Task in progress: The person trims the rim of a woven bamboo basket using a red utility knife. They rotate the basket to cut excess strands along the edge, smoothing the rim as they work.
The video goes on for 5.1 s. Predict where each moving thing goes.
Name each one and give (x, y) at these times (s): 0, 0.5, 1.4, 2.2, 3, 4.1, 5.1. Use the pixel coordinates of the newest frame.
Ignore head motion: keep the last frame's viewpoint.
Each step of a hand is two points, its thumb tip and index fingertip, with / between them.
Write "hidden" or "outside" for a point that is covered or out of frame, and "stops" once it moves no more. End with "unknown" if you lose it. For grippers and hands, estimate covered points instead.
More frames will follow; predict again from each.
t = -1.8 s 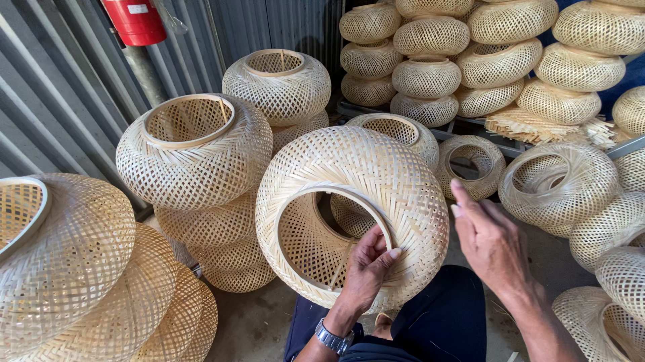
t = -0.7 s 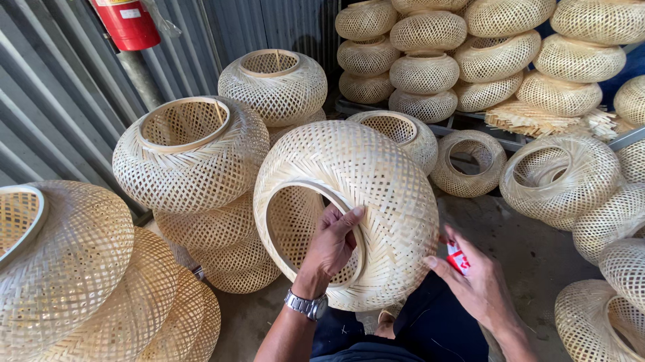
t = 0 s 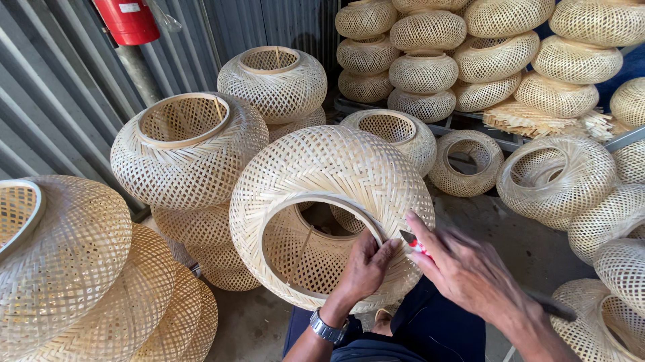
round woven bamboo basket: (332, 216) (333, 218) (334, 221) (347, 228) (343, 227) (345, 227) (350, 234)
knife with red and white wrap: (443, 257) (437, 243) (435, 242) (478, 204) (446, 251) (457, 237) (456, 240)
left hand: (396, 242)/(396, 235) (400, 245)/(400, 230) (401, 250)/(400, 238) (408, 261)/(405, 253) (402, 257)/(404, 238) (404, 260)/(403, 249) (381, 233)/(387, 234)
right hand: (416, 264)/(409, 211) (410, 252)/(394, 202) (417, 246)/(383, 222) (440, 192)/(424, 167) (411, 257)/(386, 208) (415, 241)/(391, 211) (427, 245)/(404, 192)

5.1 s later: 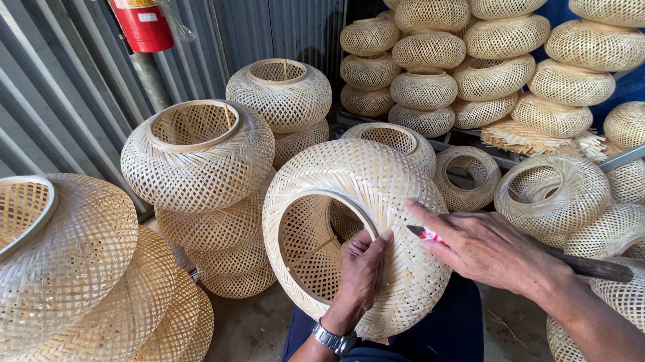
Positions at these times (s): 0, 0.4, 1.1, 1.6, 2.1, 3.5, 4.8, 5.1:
knife with red and white wrap: (459, 243) (457, 246) (506, 182) (461, 246) (466, 237) (451, 272) (445, 270) (444, 267)
left hand: (385, 237)/(391, 238) (392, 236)/(399, 238) (392, 237)/(395, 247) (394, 241)/(398, 247) (397, 246)/(403, 250) (374, 235)/(396, 230) (368, 238)/(389, 232) (367, 235)/(389, 231)
right hand: (431, 248)/(409, 197) (420, 249)/(394, 206) (464, 174)/(449, 146) (426, 251)/(407, 198) (435, 237)/(405, 211) (421, 273)/(413, 221) (414, 270)/(401, 221) (427, 263)/(387, 233)

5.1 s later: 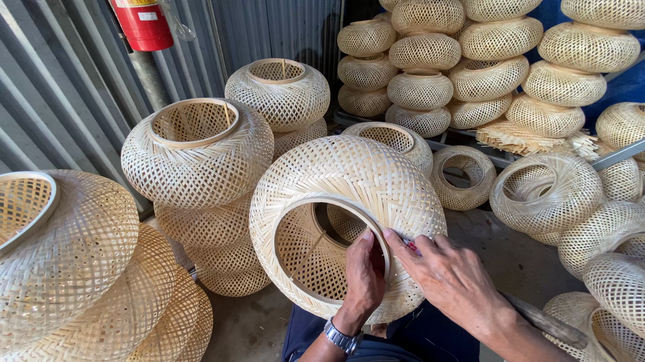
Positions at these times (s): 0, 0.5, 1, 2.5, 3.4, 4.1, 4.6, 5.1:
round woven bamboo basket: (348, 228) (347, 229) (346, 232) (346, 234) (361, 242) (347, 217) (356, 224) (359, 229)
knife with red and white wrap: (441, 261) (457, 265) (450, 246) (457, 256) (469, 232) (476, 307) (477, 249) (461, 248)
left hand: (365, 231)/(387, 227) (368, 238)/(378, 248) (388, 242)/(391, 232) (370, 237)/(377, 256) (323, 221)/(347, 216) (363, 211)/(370, 212) (401, 247)/(406, 246) (414, 257)/(408, 244)
right hand: (424, 258)/(385, 229) (416, 246)/(408, 215) (426, 246)/(423, 200) (415, 241)/(404, 214) (438, 248)/(451, 196) (470, 267)/(458, 260) (448, 250)/(467, 211) (433, 251)/(458, 209)

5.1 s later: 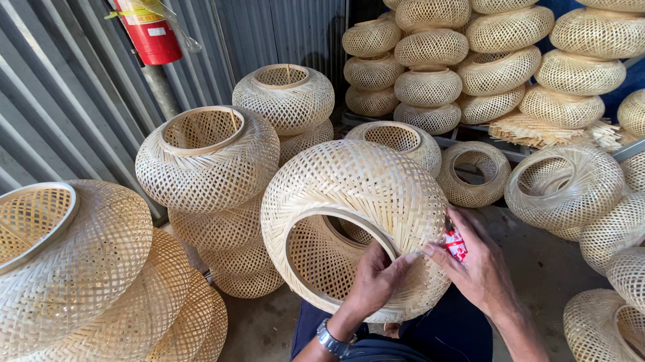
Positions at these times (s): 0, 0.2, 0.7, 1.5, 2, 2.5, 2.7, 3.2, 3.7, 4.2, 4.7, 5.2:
round woven bamboo basket: (356, 230) (357, 230) (349, 230) (350, 228) (347, 230) (345, 229) (342, 230) (338, 230) (338, 229) (335, 229) (332, 230) (349, 219)
knife with red and white wrap: (458, 246) (472, 258) (471, 262) (447, 284) (433, 273) (430, 278) (429, 274) (432, 272) (432, 276) (431, 279) (483, 240) (443, 255)
left hand: (410, 256)/(406, 244) (403, 250)/(399, 238) (382, 250)/(377, 239) (336, 241)/(332, 221) (345, 243)/(339, 224) (356, 245)/(347, 226) (361, 243)/(353, 229) (361, 245)/(351, 228) (357, 241)/(346, 225) (362, 242)/(350, 225) (366, 240)/(344, 218) (404, 236)/(384, 210)
right hand: (429, 250)/(453, 207) (465, 233)/(465, 217) (457, 258)/(454, 236) (415, 283)/(418, 228) (406, 276)/(396, 224) (403, 276)/(395, 225) (403, 271)/(396, 221) (402, 272)/(390, 229) (407, 271)/(404, 224) (401, 267)/(390, 223) (474, 243)/(493, 206) (418, 259)/(416, 215)

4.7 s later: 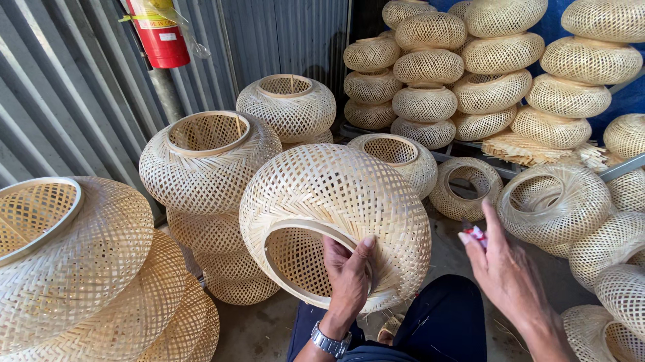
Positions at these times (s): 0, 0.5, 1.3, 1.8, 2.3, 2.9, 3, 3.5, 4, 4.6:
round woven bamboo basket: (336, 228) (352, 219) (334, 215) (339, 223) (339, 223) (339, 225) (341, 224) (342, 222) (340, 230) (337, 232)
knife with red and white wrap: (481, 243) (443, 255) (438, 244) (441, 250) (456, 241) (499, 208) (484, 225) (451, 212) (443, 236) (448, 285)
left hand: (368, 239)/(347, 217) (405, 236)/(386, 211) (411, 250)/(399, 224) (410, 249)/(402, 228) (413, 255)/(401, 233) (403, 256)/(392, 228) (402, 258)/(391, 229) (403, 285)/(404, 256) (393, 304)/(386, 286) (372, 247)/(372, 232)
right hand: (472, 245)/(490, 210) (419, 258)/(417, 216) (409, 249)/(391, 199) (409, 255)/(384, 216) (416, 234)/(399, 210) (466, 199)/(452, 169) (451, 213)/(451, 172) (421, 226)/(438, 178) (415, 249)/(431, 199) (420, 284)/(420, 239)

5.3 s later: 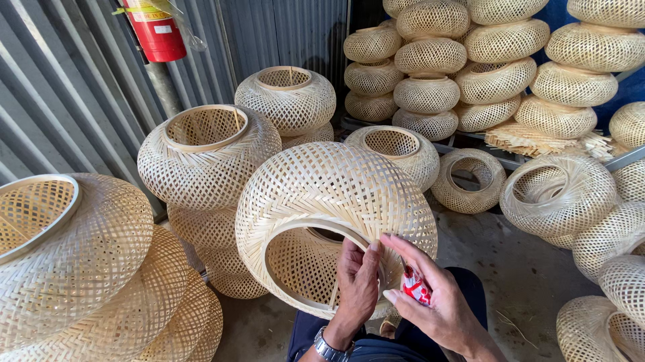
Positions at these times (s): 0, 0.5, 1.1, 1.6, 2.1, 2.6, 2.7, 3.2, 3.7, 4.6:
round woven bamboo basket: (336, 230) (337, 230) (342, 233) (338, 234) (340, 240) (351, 245) stops
knife with red and white wrap: (418, 292) (420, 290) (433, 281) (433, 271) (462, 248) (444, 230) (443, 231) (441, 231) (442, 232) (446, 227)
left hand: (373, 245)/(375, 230) (374, 247)/(376, 233) (378, 249)/(379, 236) (374, 247)/(374, 232) (376, 247)/(374, 221) (391, 260)/(390, 229) (392, 260)/(391, 228) (389, 261)/(390, 231) (389, 260)/(393, 235) (389, 259)/(392, 239)
right hand: (391, 295)/(392, 238) (397, 293)/(393, 240) (404, 284)/(398, 226) (405, 274)/(398, 225) (426, 255)/(407, 213) (419, 263)/(397, 231) (415, 262)/(393, 232) (408, 266)/(390, 231) (410, 267)/(387, 230) (421, 247)/(431, 190)

